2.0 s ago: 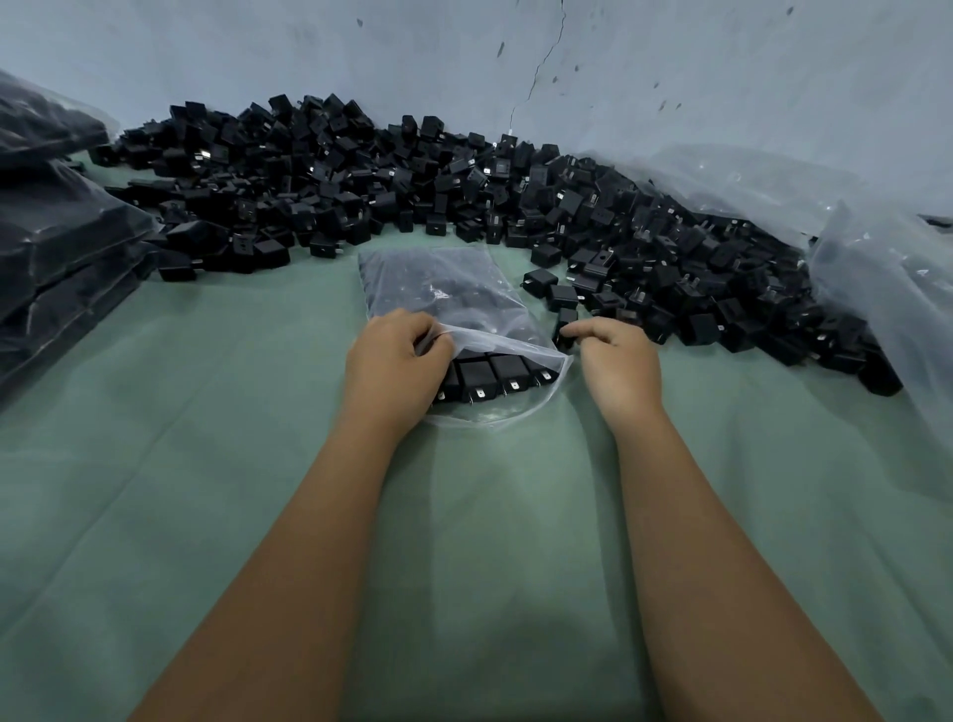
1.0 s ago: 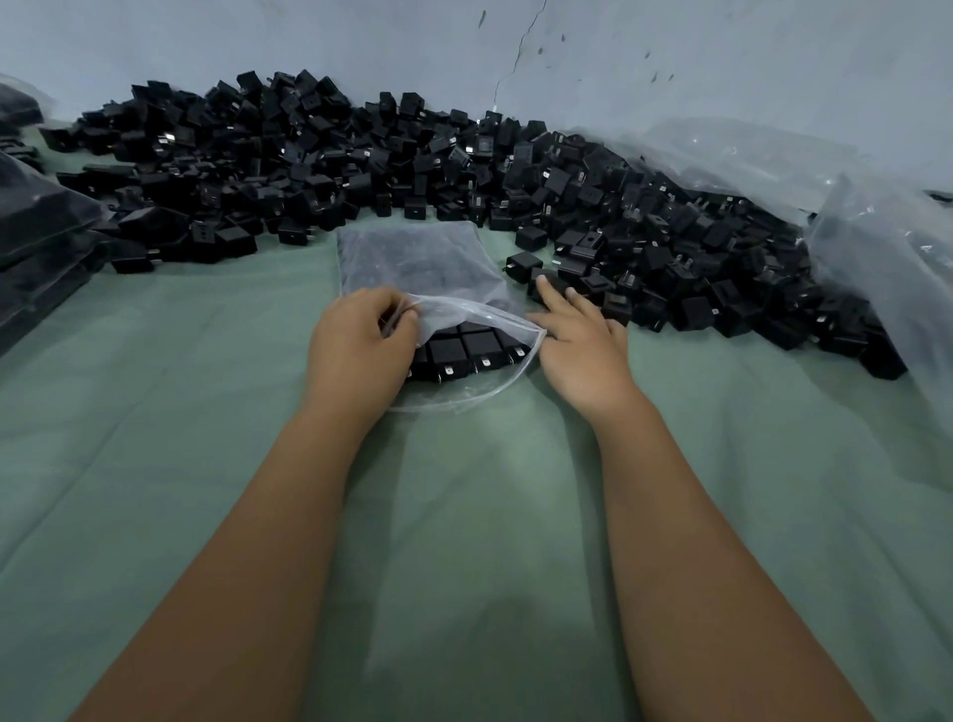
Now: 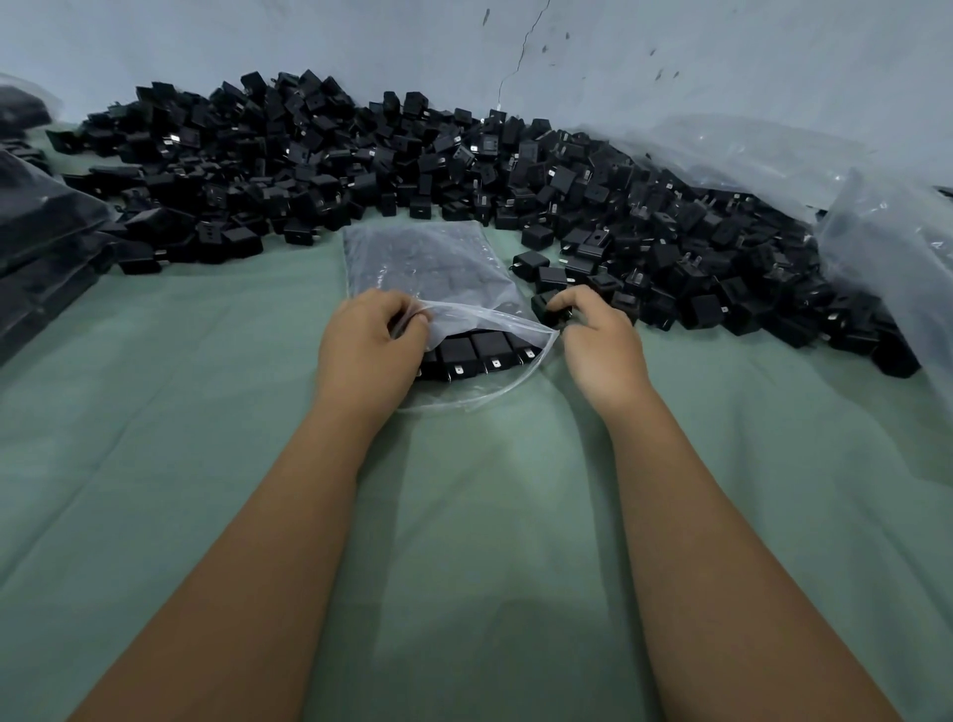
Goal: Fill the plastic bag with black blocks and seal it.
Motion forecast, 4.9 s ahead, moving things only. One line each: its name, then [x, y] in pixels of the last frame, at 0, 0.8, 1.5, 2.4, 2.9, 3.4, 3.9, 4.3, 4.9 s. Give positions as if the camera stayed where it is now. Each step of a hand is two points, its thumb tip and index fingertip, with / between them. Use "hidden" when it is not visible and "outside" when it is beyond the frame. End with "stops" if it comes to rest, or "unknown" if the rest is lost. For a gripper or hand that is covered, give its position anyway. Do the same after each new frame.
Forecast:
clear plastic zip bag: [441, 308] [441, 307] [436, 296] [431, 279] [422, 273] [430, 288] [436, 303] stops
black plug block: [548, 310] [605, 310] [456, 355] hidden hidden hidden hidden hidden hidden
black plug block: hidden hidden hidden hidden hidden hidden hidden [693, 334] [715, 350]
left hand: [417, 311]/[422, 325] [423, 307]/[428, 323] [411, 283]/[421, 295] [427, 276]/[426, 283] [429, 277]/[426, 288] [423, 282]/[423, 290] [415, 284]/[421, 301] [418, 287]/[423, 306] [417, 289]/[424, 310]
right hand: [582, 338]/[544, 305] [600, 307]/[573, 323] [446, 333]/[446, 352] [431, 325]/[429, 330] unknown

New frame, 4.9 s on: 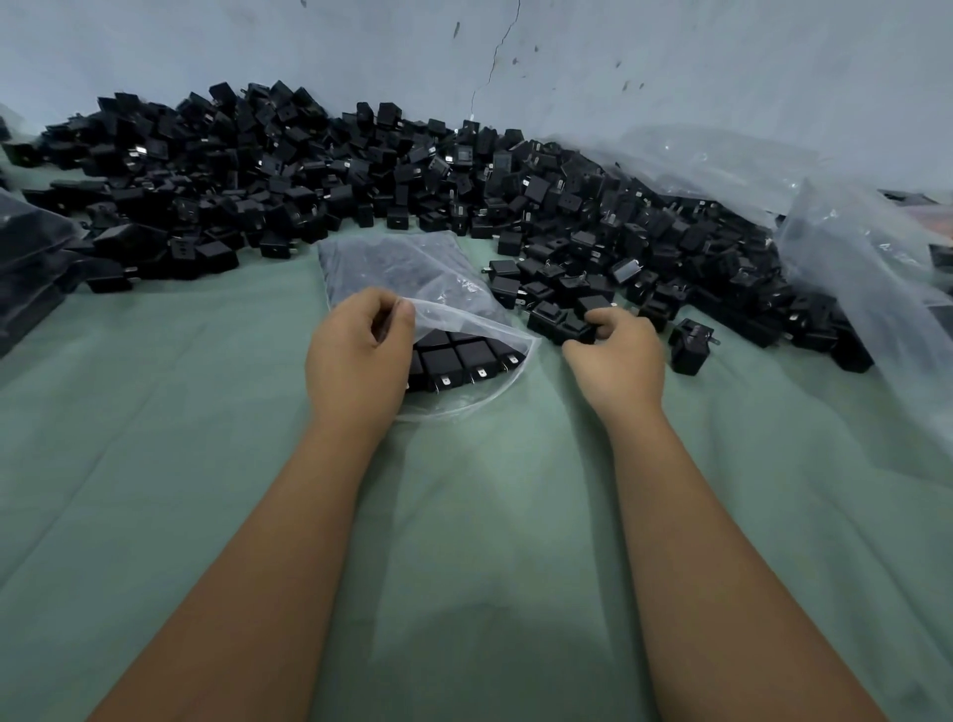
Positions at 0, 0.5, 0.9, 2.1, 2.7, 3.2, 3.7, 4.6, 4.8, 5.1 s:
clear plastic zip bag: [421, 317] [416, 306] [417, 306] [409, 290] [411, 287] [414, 298] stops
black plug block: [584, 332] [457, 350] [470, 358] hidden hidden hidden hidden hidden hidden hidden
left hand: [398, 302]/[407, 322] [400, 300]/[411, 316] [399, 298]/[411, 316] [413, 297]/[413, 320] [425, 300]/[423, 329] [418, 301]/[419, 313] [420, 337]/[422, 298] [408, 315]/[430, 292] [402, 308]/[421, 289] [397, 305]/[423, 301]
right hand: [575, 339]/[587, 305] [433, 352]/[466, 337] [435, 343]/[447, 336] [423, 345]/[428, 357] unknown

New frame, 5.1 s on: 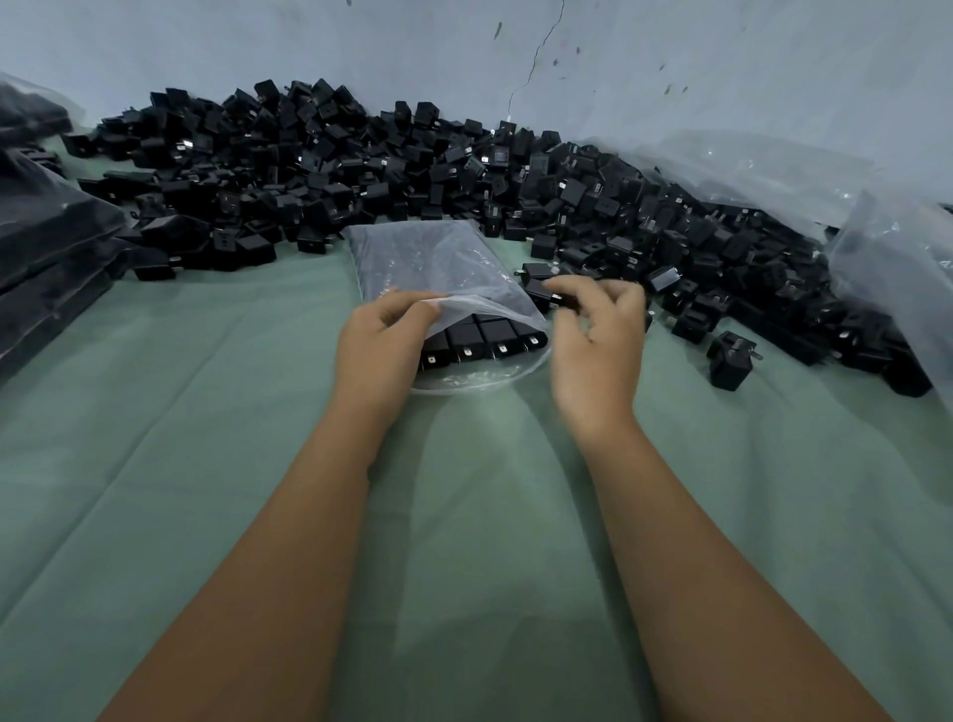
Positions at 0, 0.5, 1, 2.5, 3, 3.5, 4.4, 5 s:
clear plastic zip bag: [442, 301] [441, 292] [441, 290] [429, 278] [433, 281] [442, 290] [451, 300] [449, 299]
black plug block: [572, 308] [468, 320] [464, 319] hidden hidden hidden hidden hidden
black plug block: hidden hidden hidden hidden hidden hidden [606, 327] [548, 315]
left hand: [432, 305]/[457, 302] [415, 288]/[432, 307] [432, 284]/[455, 282] [447, 289]/[466, 290] [444, 291]/[464, 289] [435, 286]/[454, 298] [434, 294]/[443, 318] [432, 292]/[450, 310]
right hand: [566, 311]/[540, 281] [458, 350]/[441, 330] [439, 350]/[431, 334] unknown

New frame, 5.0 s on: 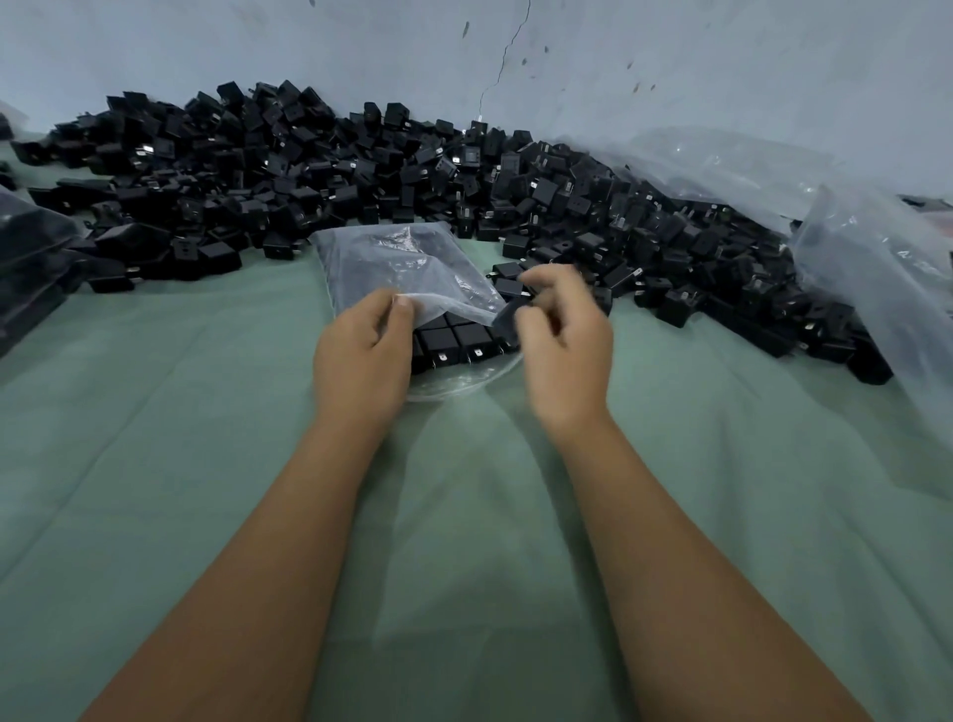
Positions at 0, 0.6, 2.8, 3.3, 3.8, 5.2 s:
clear plastic zip bag: [417, 304] [416, 297] [405, 274] [404, 283] [406, 291] [410, 291]
black plug block: [517, 317] [466, 337] hidden hidden hidden hidden
left hand: [399, 297]/[419, 315] [395, 292]/[413, 314] [411, 292]/[427, 286] [411, 294]/[428, 291] [402, 286]/[422, 294] [390, 286]/[410, 281]
right hand: [522, 312]/[511, 285] [454, 317]/[456, 337] unknown

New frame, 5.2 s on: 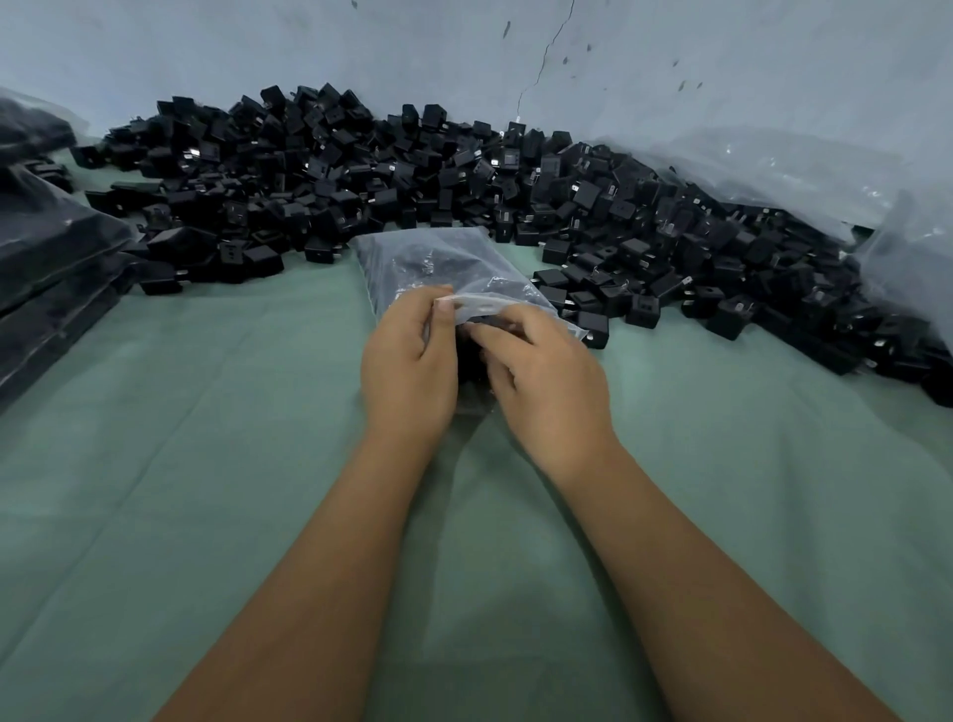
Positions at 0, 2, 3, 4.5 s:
black plug block: hidden hidden [614, 310] [482, 337]
left hand: [436, 295]/[455, 289] [462, 304]/[478, 320] [443, 306]/[458, 334] [441, 301]/[466, 314]
right hand: [493, 351]/[470, 322] [460, 327]/[467, 358] [599, 321]/[606, 288] [491, 355]/[497, 373]

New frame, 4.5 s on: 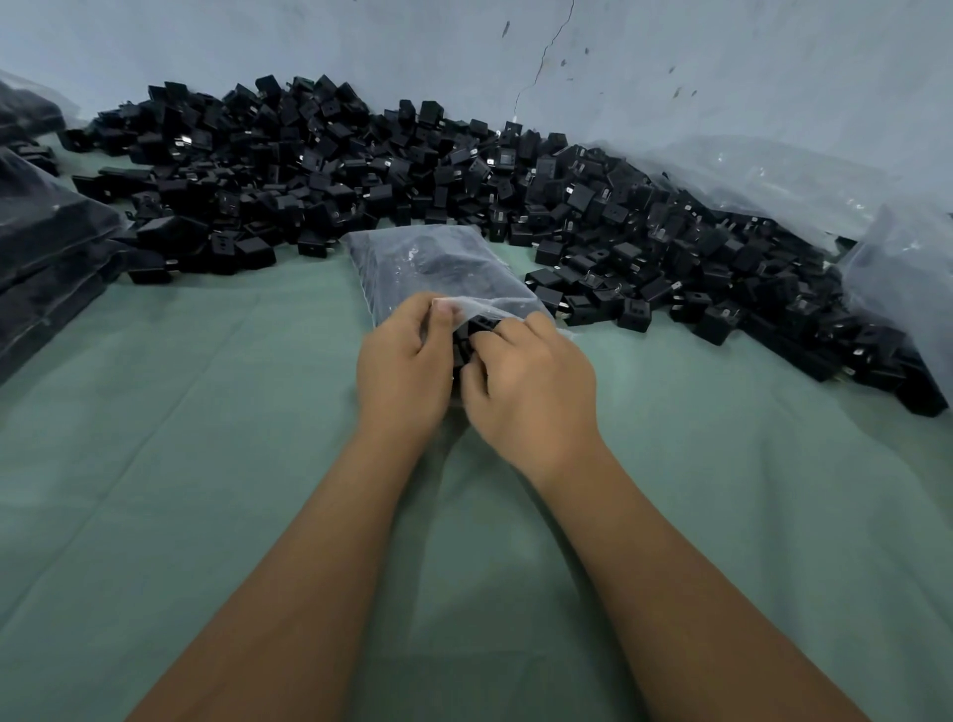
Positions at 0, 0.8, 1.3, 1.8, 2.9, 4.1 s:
clear plastic zip bag: [448, 299] [448, 293] [443, 281] [441, 279] [448, 303] [438, 300]
black plug block: hidden hidden hidden hidden [606, 346] [461, 355]
left hand: [434, 299]/[459, 313] [461, 303]/[475, 314] [457, 304]/[471, 309] [449, 300]/[470, 309] [400, 318]/[422, 327] [400, 321]/[420, 336]
right hand: [482, 354]/[488, 372] [469, 366]/[470, 338] unknown

